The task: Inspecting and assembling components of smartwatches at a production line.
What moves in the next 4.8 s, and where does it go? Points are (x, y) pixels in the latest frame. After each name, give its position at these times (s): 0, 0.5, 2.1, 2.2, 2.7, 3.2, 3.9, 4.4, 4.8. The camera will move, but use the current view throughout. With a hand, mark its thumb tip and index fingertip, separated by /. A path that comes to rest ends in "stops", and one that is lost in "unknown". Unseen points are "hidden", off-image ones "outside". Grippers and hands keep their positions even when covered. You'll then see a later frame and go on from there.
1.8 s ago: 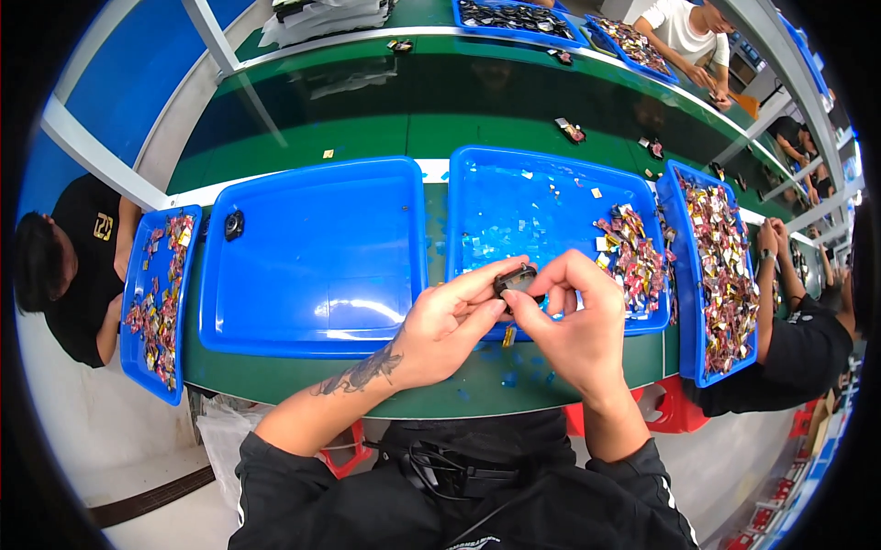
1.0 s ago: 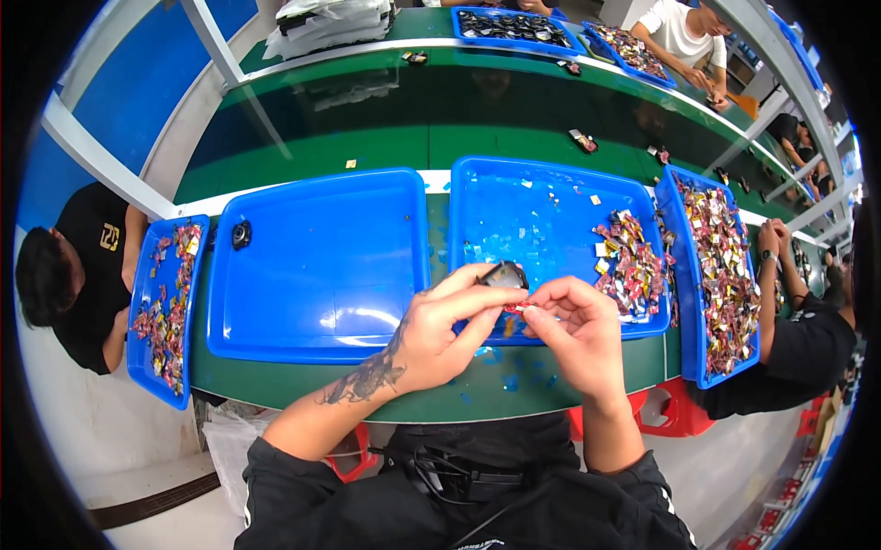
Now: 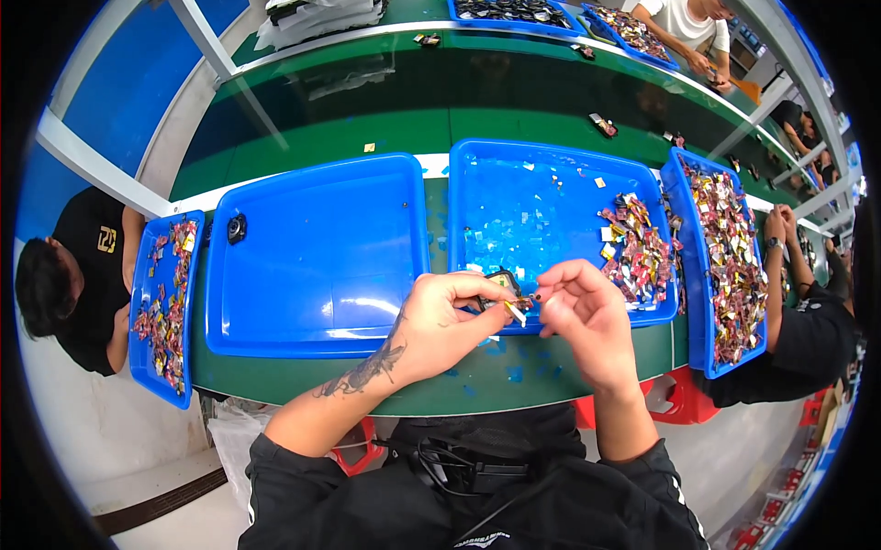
black smartwatch case with attached circuit board: (502, 287) (509, 287) (543, 117) stops
black smartwatch case: (237, 227) (237, 227) hidden hidden (251, 226) (449, 224) (501, 261) (516, 275) (510, 276)
small circuit board with wires and battery: hidden hidden hidden hidden hidden (593, 244) (555, 287) (544, 328) (547, 322)
left hand: (503, 315)/(513, 302) (507, 310)/(523, 274) (184, 290)/(174, 257) (236, 219)/(227, 202) (243, 220)/(234, 205) (475, 263)/(488, 243) (544, 310)/(542, 283) (543, 309)/(548, 298) (547, 316)/(545, 303)
right hand: (534, 306)/(542, 287) (531, 301)/(548, 263) (569, 106)/(573, 101) (606, 104)/(607, 102) (603, 217)/(606, 206) (612, 222)/(600, 204) (580, 262)/(573, 235) (559, 322)/(550, 298) (557, 315)/(565, 299)

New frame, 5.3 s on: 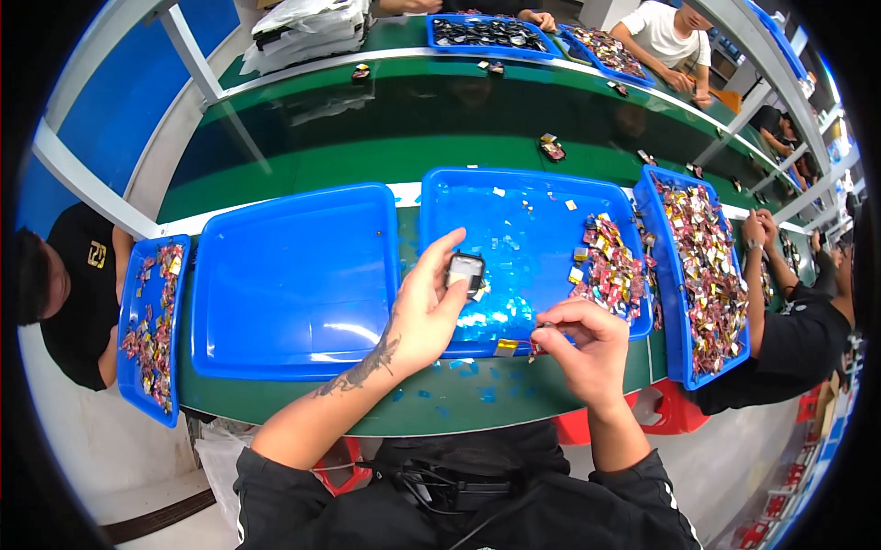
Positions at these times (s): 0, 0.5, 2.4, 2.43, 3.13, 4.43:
black smartwatch case: (465, 272) (485, 316) (511, 297) (512, 297) (504, 290) (509, 311)
small circuit board with wires and battery: (526, 348) hidden (517, 338) (518, 338) (510, 326) (513, 331)
left hand: (472, 284)/(468, 233) (489, 313)/(495, 269) (499, 322)/(510, 283) (499, 322)/(510, 283) (487, 302)/(493, 267) (504, 333)/(517, 317)
right hand: (536, 334)/(542, 316) (510, 342)/(507, 324) (515, 315)/(516, 310) (515, 315)/(515, 310) (531, 311)/(552, 290) (517, 334)/(538, 305)

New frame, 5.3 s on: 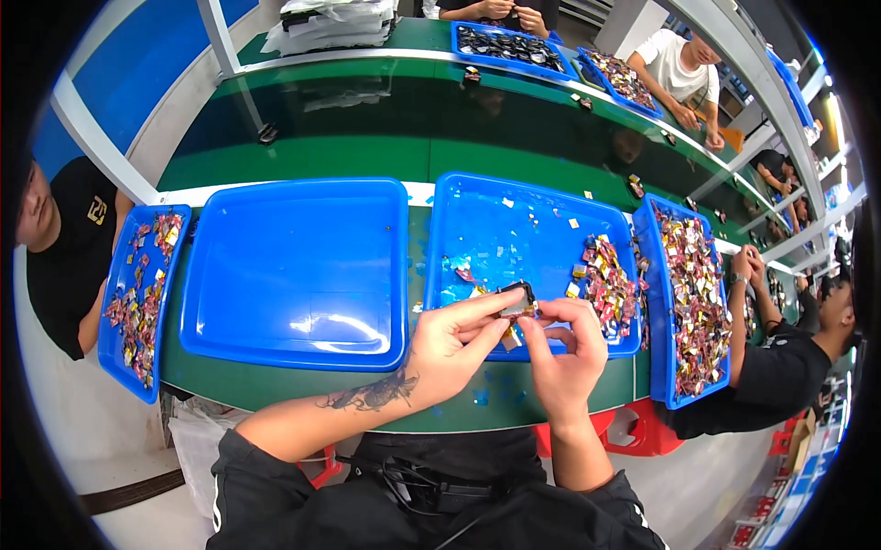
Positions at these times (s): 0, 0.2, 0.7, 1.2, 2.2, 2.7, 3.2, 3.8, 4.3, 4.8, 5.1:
black smartwatch case: (518, 298) (507, 300) (532, 305) (513, 237) (561, 165) stops
black smartwatch case: hidden hidden hidden hidden hidden hidden hidden (468, 316) (452, 314) (459, 289) (462, 290)
small circuit board with wires and battery: (467, 276) (467, 276) (467, 276) (467, 276) (467, 276) (527, 298) (531, 340) (511, 328) (497, 314) (514, 304) (484, 352)
left hand: (505, 326)/(519, 292) (503, 323)/(517, 286) (507, 331)/(524, 298) (479, 277)/(485, 229) (200, 233)/(204, 212) (206, 231)/(213, 214) (200, 231)/(210, 220) (492, 321)/(500, 303) (492, 319)/(487, 318) (467, 300)/(475, 273) (460, 288)/(462, 266)
right hand: (524, 322)/(541, 306) (526, 324)/(541, 313) (528, 322)/(560, 291) (548, 231)/(559, 196) (541, 243)/(539, 233) (541, 286)/(538, 284) (551, 320)/(551, 307) (515, 327)/(526, 317) (531, 312)/(530, 295) (537, 311)/(541, 302) (493, 347)/(494, 335)

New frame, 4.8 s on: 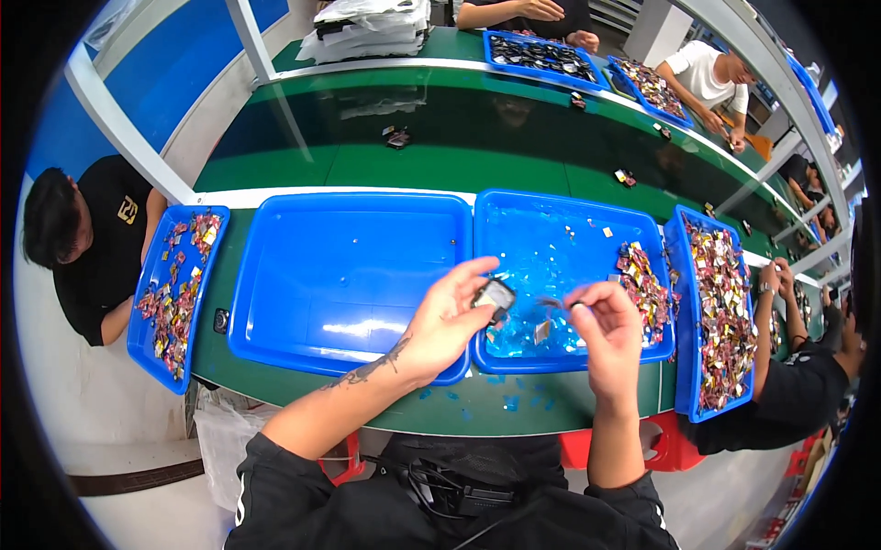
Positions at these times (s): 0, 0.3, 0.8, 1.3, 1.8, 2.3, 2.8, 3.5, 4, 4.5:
black smartwatch case: (496, 296) (498, 297) (527, 299) (523, 306) (514, 300) (486, 315) (485, 311) (495, 309) (503, 295) (523, 307)
small circuit board with wires and battery: (548, 311) (517, 357) (519, 341) (530, 334) (531, 333) (525, 334) (515, 338) (506, 331) (503, 344) hidden
left hand: (503, 307)/(511, 282) (496, 295)/(499, 273) (512, 312)/(512, 268) (503, 303)/(518, 293) (498, 303)/(510, 284) (508, 318)/(525, 317) (517, 329)/(517, 321) (506, 314)/(515, 288) (500, 298)/(496, 273) (508, 319)/(512, 300)
right hand: (569, 320)/(574, 311) (526, 354)/(527, 341) (533, 329)/(529, 317) (535, 331)/(536, 316) (538, 334)/(546, 319) (536, 331)/(541, 315) (545, 308)/(553, 295) (537, 316)/(542, 305) (522, 330)/(523, 309) (529, 323)/(533, 313)

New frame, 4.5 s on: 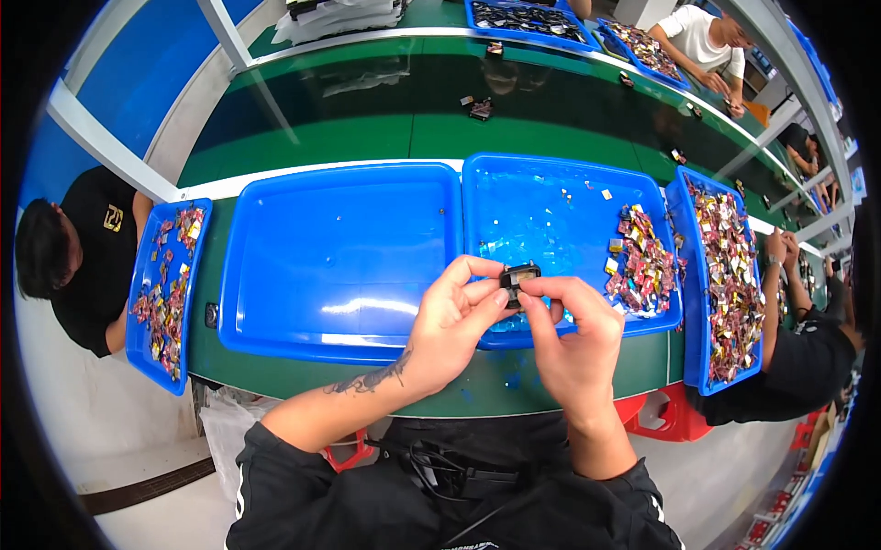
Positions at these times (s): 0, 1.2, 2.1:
left hand: (505, 293)/(508, 271) (502, 307)/(518, 268) (509, 323)/(536, 302)
right hand: (527, 296)/(531, 286) (523, 308)/(538, 307) (546, 324)/(547, 311)

